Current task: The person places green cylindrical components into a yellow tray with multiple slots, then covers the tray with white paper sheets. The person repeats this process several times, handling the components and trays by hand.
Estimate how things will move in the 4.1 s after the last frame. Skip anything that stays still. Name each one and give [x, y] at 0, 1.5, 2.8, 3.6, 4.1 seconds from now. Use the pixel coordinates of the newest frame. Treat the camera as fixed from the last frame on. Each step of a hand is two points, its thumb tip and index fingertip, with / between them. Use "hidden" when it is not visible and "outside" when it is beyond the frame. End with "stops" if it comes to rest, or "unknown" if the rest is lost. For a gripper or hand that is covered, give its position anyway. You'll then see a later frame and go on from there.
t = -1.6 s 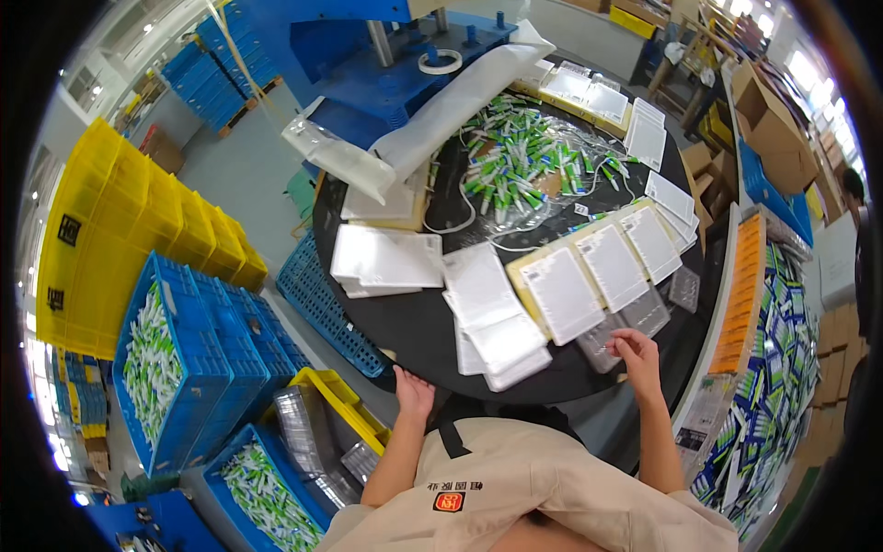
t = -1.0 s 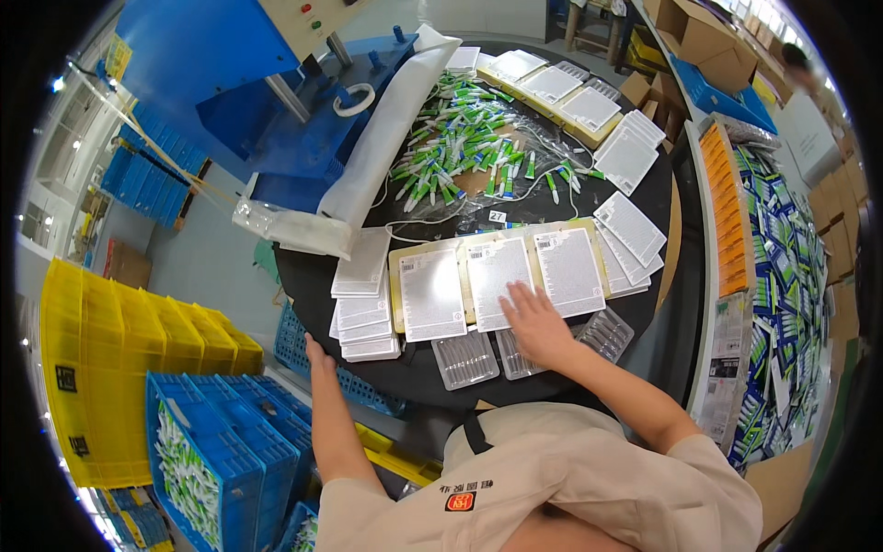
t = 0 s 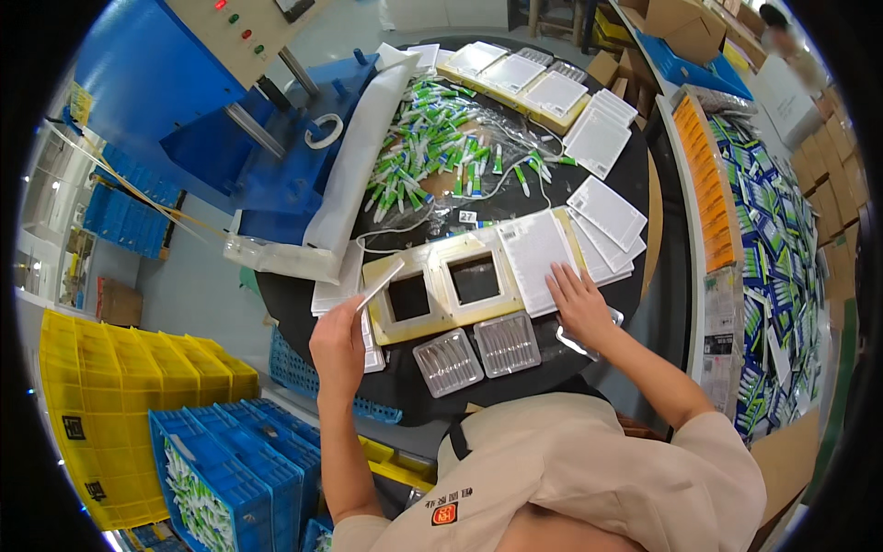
clear plastic blister shell: hidden [502, 338] [408, 293] stops
clear plastic blister shell: hidden [555, 326] [473, 278] stops
clear plastic blister shell: hidden hidden [509, 343] [505, 340] [553, 261]
left hand: [357, 315]/[359, 301] [501, 369]/[496, 369] [418, 321]/[418, 315] [502, 394]/[507, 375] [509, 391]/[501, 368]
right hand: [562, 302]/[550, 278] [560, 368]/[560, 358] [478, 305]/[474, 294] [516, 364]/[517, 359] [575, 284]/[574, 280]

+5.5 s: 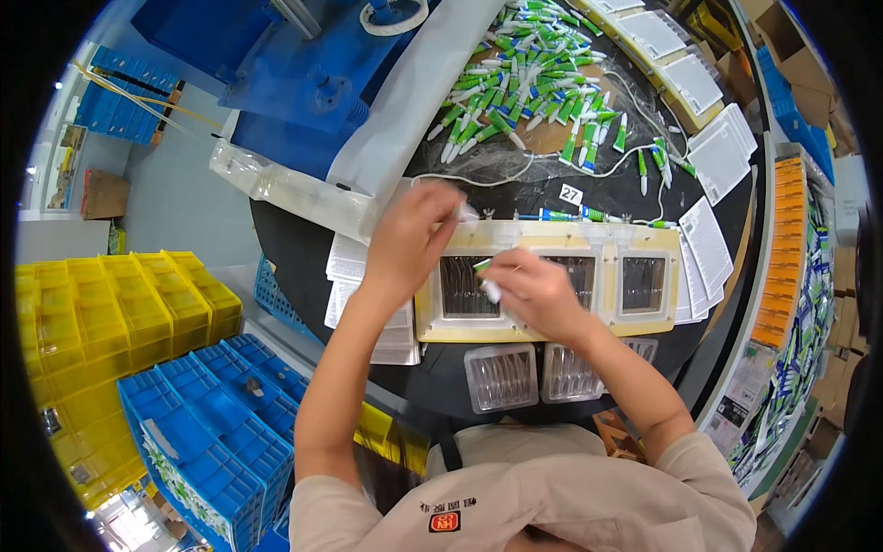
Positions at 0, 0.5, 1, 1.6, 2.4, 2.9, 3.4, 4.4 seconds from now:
green glue tube: [462, 211] [448, 279] stops
green glue tube: [487, 279] [462, 283] stops
green glue tube: [506, 130] [502, 135] [515, 255] [473, 283] stops
green glue tube: hidden [463, 141] [465, 134] [468, 273] [494, 282] [486, 274] [486, 278] [481, 281]
green glue tube: hidden hidden hidden [520, 160] [526, 282] [539, 285] [500, 276] [494, 276]
left hand: [451, 223]/[459, 204] [444, 314]/[458, 290] [478, 159]/[469, 149] [468, 299]/[457, 301] [485, 317]/[480, 288] [493, 285]/[477, 287] [486, 295]/[475, 281] [473, 299]/[470, 283]
right hand: [497, 289]/[486, 273] [515, 180]/[517, 165] [524, 268]/[521, 247] [509, 167]/[513, 156] [525, 291]/[526, 276] [534, 291]/[539, 275] [505, 295]/[500, 280] [493, 309]/[488, 289]

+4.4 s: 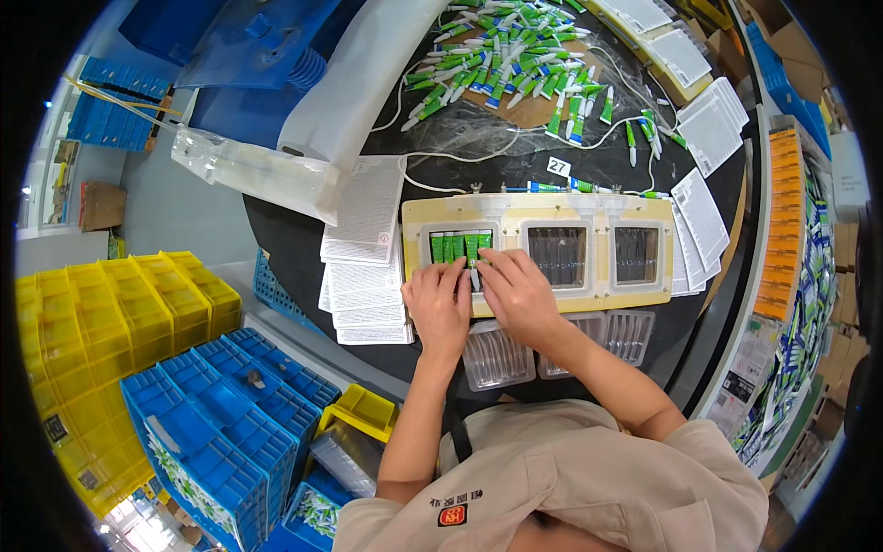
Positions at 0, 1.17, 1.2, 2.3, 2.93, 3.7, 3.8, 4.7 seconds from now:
green glue tube: hidden hidden hidden [415, 104] [534, 251] stops
green glue tube: hidden hidden hidden [502, 100] [547, 252] stops
green glue tube: hidden hidden hidden hidden hidden [568, 124] [587, 194] [561, 253]
green glue tube: hidden hidden hidden hidden hidden [441, 83] [441, 82] [566, 257]
left hand: [466, 276]/[462, 260] [488, 294]/[468, 289] [489, 293]/[469, 287] [416, 125]/[416, 126] [527, 276]/[529, 252] [460, 107]/[444, 94] [455, 102]/[440, 93] [549, 268]/[552, 246]
right hand: [487, 285]/[480, 264] [486, 254]/[479, 249] [485, 252]/[478, 248] [510, 104]/[505, 93] [552, 290]/[547, 273] [564, 145]/[564, 137] [587, 213]/[581, 197] [581, 135]/[594, 148]

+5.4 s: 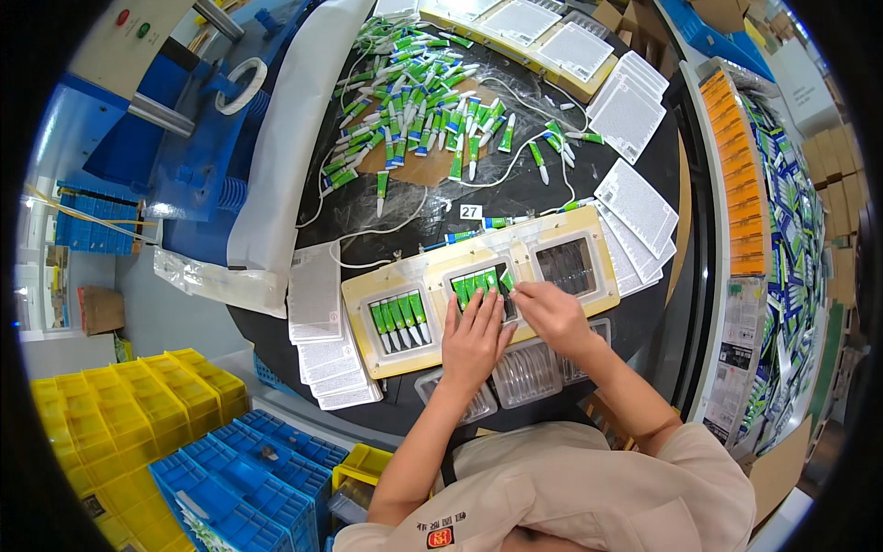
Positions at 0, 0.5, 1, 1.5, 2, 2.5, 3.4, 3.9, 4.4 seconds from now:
green glue tube: [538, 161] [538, 161] [546, 181] [546, 277] [545, 262] [560, 266] stops
green glue tube: hidden [458, 162] [452, 155] [496, 189] [531, 273] [561, 260] [570, 263] stops
green glue tube: hidden hidden [557, 146] [557, 146] [547, 145] [549, 142] [559, 262] [561, 271] [561, 271]
green glue tube: [585, 137] [585, 137] [585, 137] [585, 137] [585, 137] [585, 137] [585, 137] [580, 145] [567, 255]
green glue tube: hidden hidden hidden hidden [564, 132] [564, 132] [564, 132] [557, 146] [577, 151]
left hand: [512, 325]/[500, 297] [494, 323]/[493, 299] [459, 164]/[444, 165] [471, 207]/[472, 191] [537, 315]/[560, 284] [563, 329]/[557, 275] [553, 329]/[552, 280] [558, 153]/[550, 141] [580, 162]/[583, 156]
right hand: [525, 311]/[519, 293] [506, 320]/[504, 289] [551, 191]/[556, 184] [555, 237]/[559, 227] [551, 154]/[555, 159] [557, 156]/[562, 155] [570, 288]/[568, 271] [594, 155]/[592, 151] [577, 281]/[571, 265]

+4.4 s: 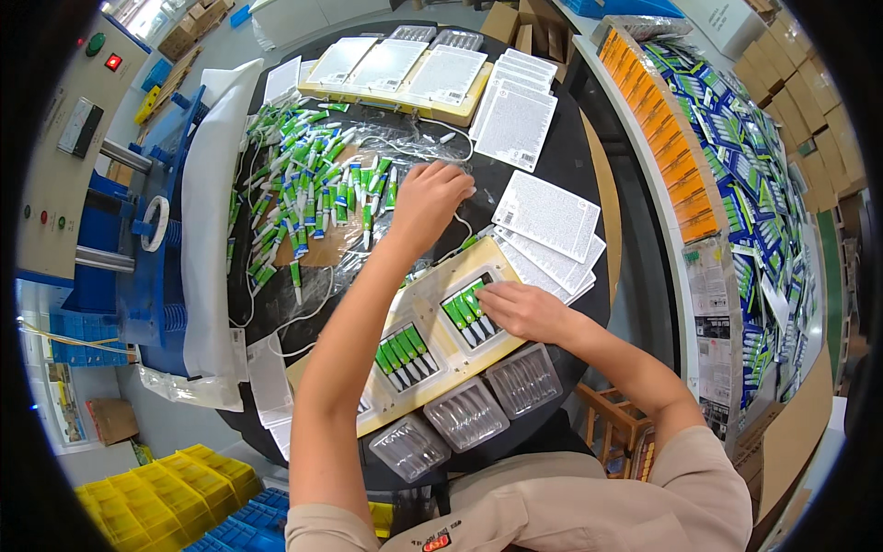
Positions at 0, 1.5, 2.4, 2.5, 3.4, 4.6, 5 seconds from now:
green glue tube: [455, 186] [500, 293] [497, 295] [497, 295] hidden hidden hidden
white printed backing card: [546, 214] [546, 214] [546, 214] [543, 214] [389, 362] [408, 364] [408, 364]
white printed backing card: [268, 374] [268, 374] [268, 374] [268, 374] [273, 372] [353, 405] [351, 409]
white printed backing card: hidden hidden hidden hidden [524, 271] [535, 234] [470, 334]
left hand: [467, 194]/[467, 187] [487, 343]/[485, 316] [489, 351]/[481, 303] [483, 351]/[474, 304] [302, 404]/[280, 378] [392, 432]/[384, 413] [389, 435]/[384, 408]
right hand: [500, 313]/[487, 300] [504, 302]/[506, 293] [562, 253]/[551, 220] [589, 228]/[569, 201] [423, 387]/[394, 369] [572, 254]/[550, 233] [502, 363]/[483, 342]

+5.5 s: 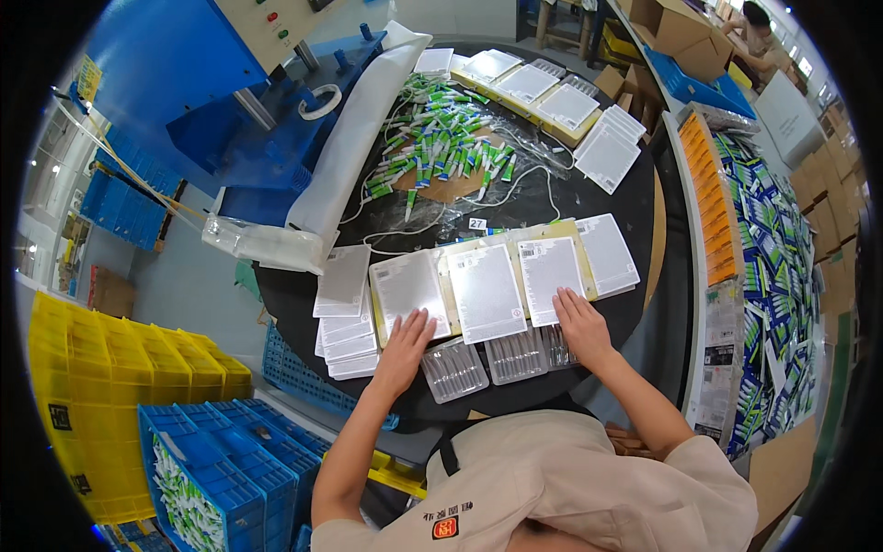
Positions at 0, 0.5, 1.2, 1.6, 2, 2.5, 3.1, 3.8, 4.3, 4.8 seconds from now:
yellow three-slot tray: [526, 94] [526, 94] [526, 94] [526, 94] [526, 94] [526, 94] [526, 94] [526, 94] [570, 210] [504, 269]
white printed backing card: [410, 295] [411, 301] [405, 305] [414, 309] [417, 309] [414, 307] [413, 302] [350, 282] stops
left hand: [417, 346]/[433, 320] [435, 340]/[431, 308] [413, 307]/[394, 276] [431, 322]/[412, 288] [431, 312]/[413, 279] [445, 354]/[426, 302] [443, 346]/[420, 296] [351, 435]/[366, 426] [388, 415]/[409, 400] [304, 353]/[315, 344]
right hand: [564, 322]/[557, 296] [555, 309]/[550, 268] [491, 321]/[485, 274] [473, 323]/[471, 281] [454, 305]/[459, 265] [525, 250]/[528, 218] [663, 255]/[676, 246] [611, 338]/[601, 343] [618, 280]/[597, 256] [497, 337]/[483, 314]

